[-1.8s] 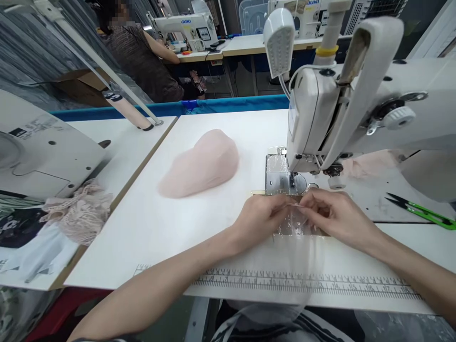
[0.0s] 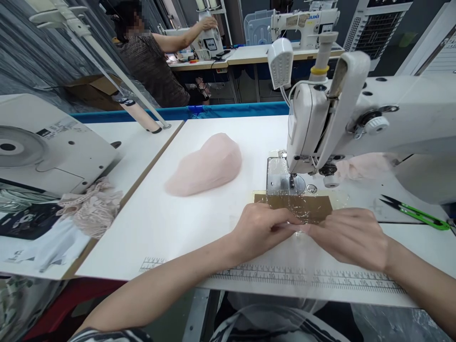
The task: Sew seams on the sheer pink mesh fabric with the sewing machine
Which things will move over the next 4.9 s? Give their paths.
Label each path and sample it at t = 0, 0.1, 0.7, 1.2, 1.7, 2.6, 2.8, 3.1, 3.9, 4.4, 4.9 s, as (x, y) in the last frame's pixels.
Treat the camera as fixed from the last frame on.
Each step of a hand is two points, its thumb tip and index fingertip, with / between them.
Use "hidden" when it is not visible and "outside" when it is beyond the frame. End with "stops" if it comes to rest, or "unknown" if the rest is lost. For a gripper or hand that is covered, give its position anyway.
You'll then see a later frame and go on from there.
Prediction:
sheer pink mesh fabric piece: (294, 258) (293, 255) (295, 241) (297, 226) (294, 223) (298, 217) (296, 214) (299, 211) (296, 200) (294, 200) (295, 194)
left hand: (301, 226)/(299, 226) (299, 225)/(297, 227) (291, 217)/(297, 210) (295, 212)/(296, 197) (297, 211)/(297, 194) (293, 208)/(295, 200) (294, 266)/(293, 237) (279, 211)/(287, 221) (297, 207)/(285, 219) (291, 233)/(299, 215) (289, 217)/(298, 204)
right hand: (314, 232)/(306, 236) (307, 222)/(302, 223) (302, 198)/(302, 201) (304, 199)/(299, 192) (306, 195)/(301, 186) (318, 198)/(308, 193) (318, 227)/(311, 229) (313, 219)/(306, 215) (314, 201)/(305, 203) (309, 215)/(300, 219) (312, 205)/(301, 210)

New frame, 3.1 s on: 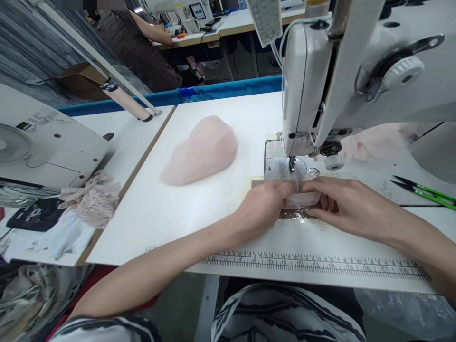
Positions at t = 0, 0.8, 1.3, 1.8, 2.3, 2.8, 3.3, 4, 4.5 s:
sheer pink mesh fabric piece: (298, 197) (294, 185) (292, 185) (293, 179) (292, 175) (291, 176) (292, 171) (293, 171) (294, 187)
left hand: (276, 198)/(285, 208) (294, 193)/(282, 206) (288, 219)/(298, 201) (287, 204)/(297, 189) (288, 189)/(296, 176) (290, 178)/(296, 180) (268, 166)/(287, 167) (295, 167)/(270, 183) (295, 201)/(291, 197)
right hand: (312, 205)/(305, 201) (314, 186)/(305, 188) (308, 201)/(299, 205) (312, 190)/(300, 196) (308, 180)/(299, 180) (305, 178)/(298, 178) (312, 169)/(302, 172) (313, 167)/(308, 173) (309, 192)/(303, 194)

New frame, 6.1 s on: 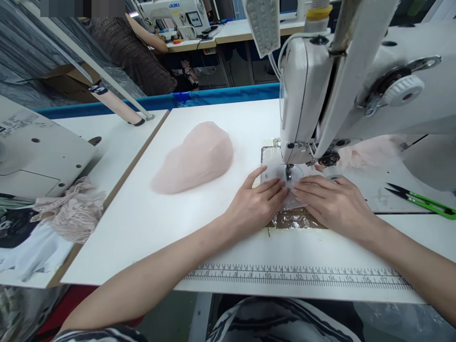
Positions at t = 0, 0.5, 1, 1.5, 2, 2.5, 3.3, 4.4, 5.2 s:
sheer pink mesh fabric piece: (290, 185) (290, 183) (290, 182) (290, 180) (285, 194) (289, 197) (292, 196) (291, 197) (290, 193)
left hand: (283, 200)/(290, 190) (283, 196)/(291, 187) (284, 192)/(291, 183) (287, 195)/(290, 180) (275, 184)/(283, 180) (282, 195)/(290, 185) (286, 200)/(291, 186) (290, 220)/(294, 198) (285, 206)/(291, 193)
right hand: (304, 195)/(294, 193) (305, 190)/(295, 191) (306, 186)/(294, 184) (307, 185)/(295, 182) (305, 197)/(286, 194) (309, 197)/(300, 197) (301, 195)/(296, 181) (308, 207)/(296, 209) (310, 200)/(294, 203)

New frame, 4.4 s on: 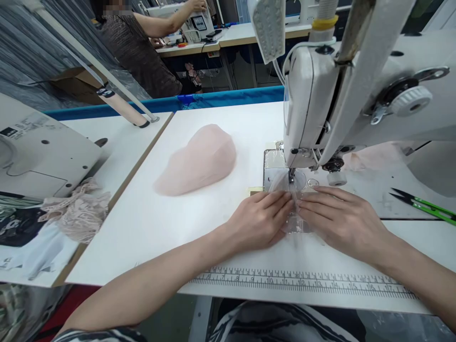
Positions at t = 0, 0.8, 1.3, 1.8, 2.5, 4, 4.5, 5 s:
sheer pink mesh fabric piece: (294, 201) (293, 196) (293, 190) (292, 184) (289, 177) (289, 234) (289, 227) (291, 230)
left hand: (292, 224)/(296, 203) (288, 210)/(294, 197) (286, 209)/(294, 196) (289, 211)/(292, 195) (293, 211)/(287, 186) (289, 213)/(283, 214) (275, 214)/(296, 194) (297, 215)/(282, 215)
right hand: (311, 212)/(298, 213) (313, 205)/(296, 207) (309, 205)/(297, 200) (308, 203)/(297, 198) (308, 199)/(297, 192) (299, 215)/(306, 215) (307, 213)/(303, 210) (299, 214)/(300, 210)

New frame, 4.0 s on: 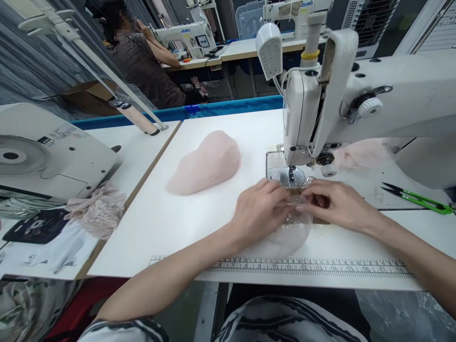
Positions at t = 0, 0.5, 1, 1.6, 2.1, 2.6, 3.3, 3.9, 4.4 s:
sheer pink mesh fabric piece: (291, 223) (290, 216) (292, 218) (291, 224) (291, 224) (285, 239) (279, 232) (291, 205) (292, 203)
left hand: (290, 204)/(284, 206) (277, 206)/(295, 188) (297, 204)/(283, 205) (290, 202)/(299, 199) (295, 202)/(294, 204) (301, 212)/(295, 216) (286, 205)/(296, 202) (288, 199)/(296, 190) (291, 199)/(296, 188)
right hand: (299, 206)/(305, 207) (306, 204)/(302, 202) (299, 204)/(300, 201) (302, 202)/(298, 202) (302, 206)/(297, 199) (306, 213)/(301, 211) (296, 193)/(298, 196) (308, 194)/(296, 188) (307, 193)/(298, 185)

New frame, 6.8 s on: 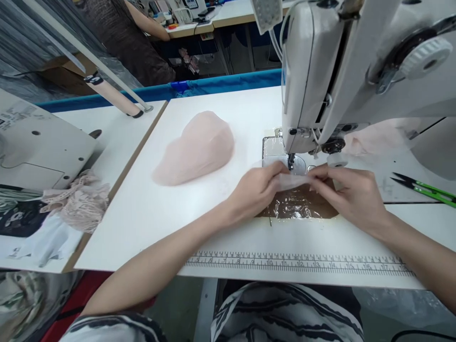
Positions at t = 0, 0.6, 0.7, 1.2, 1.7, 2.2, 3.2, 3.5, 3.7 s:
sheer pink mesh fabric piece: (291, 180) (291, 181) (290, 185) (282, 181) (282, 180) (283, 173) (281, 169) (282, 166) (281, 164)
left hand: (278, 172)/(287, 180) (291, 184)/(280, 199) (290, 194)/(283, 201) (288, 214)/(299, 199) (285, 213)/(298, 198) (282, 192)/(295, 182) (283, 198)/(295, 186) (282, 192)/(293, 183) (283, 190)/(293, 181)
right hand: (313, 182)/(306, 182) (311, 181)/(304, 183) (311, 188)/(303, 190) (308, 199)/(301, 204) (310, 198)/(300, 205) (313, 183)/(302, 190) (304, 186)/(297, 184) (304, 182)/(297, 181) (304, 180)/(297, 179)

